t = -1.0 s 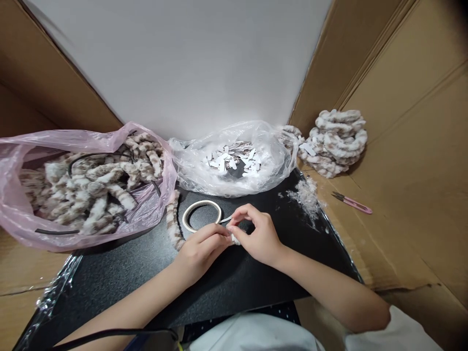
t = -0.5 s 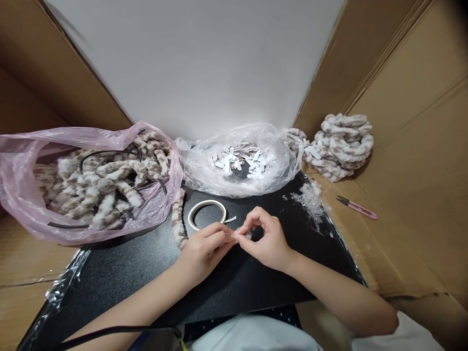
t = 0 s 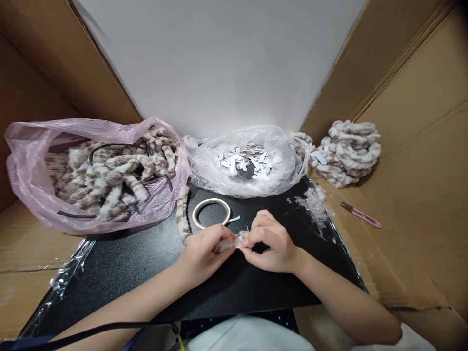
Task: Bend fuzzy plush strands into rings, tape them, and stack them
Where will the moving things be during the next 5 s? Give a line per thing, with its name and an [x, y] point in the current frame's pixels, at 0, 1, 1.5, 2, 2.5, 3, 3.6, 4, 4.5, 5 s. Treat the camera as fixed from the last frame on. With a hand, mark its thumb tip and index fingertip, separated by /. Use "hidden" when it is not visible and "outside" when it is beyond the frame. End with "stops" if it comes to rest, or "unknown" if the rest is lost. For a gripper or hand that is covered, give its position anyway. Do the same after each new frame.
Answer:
white tape roll: [211, 214] [211, 214] [213, 215] [211, 212] [213, 212] [215, 212] [216, 210] [181, 190] [208, 207] [210, 206]
white and brown plush strand: [186, 234] [188, 226] [192, 246] [193, 251] [191, 253] [192, 255] [191, 253] [176, 223] [177, 215] [202, 229]
white tape strip: hidden hidden hidden hidden [233, 223] [250, 226] [244, 246] [238, 271] [277, 243] [261, 240]
left hand: [233, 243]/[230, 246] [237, 235]/[232, 239] [201, 200]/[200, 200] [219, 226]/[219, 221] [222, 223]/[214, 230] [223, 226]/[213, 234] [222, 222]/[215, 232] [204, 204]/[198, 216] [217, 223]/[209, 230] [223, 199]/[216, 198]
right hand: [246, 243]/[248, 249] [241, 225]/[237, 223] [233, 226]/[234, 220] [231, 224]/[234, 225] [244, 220]/[245, 226] [273, 224]/[278, 227] [229, 224]/[231, 225] [238, 250]/[240, 251] [261, 223]/[261, 225] [252, 231]/[244, 192]

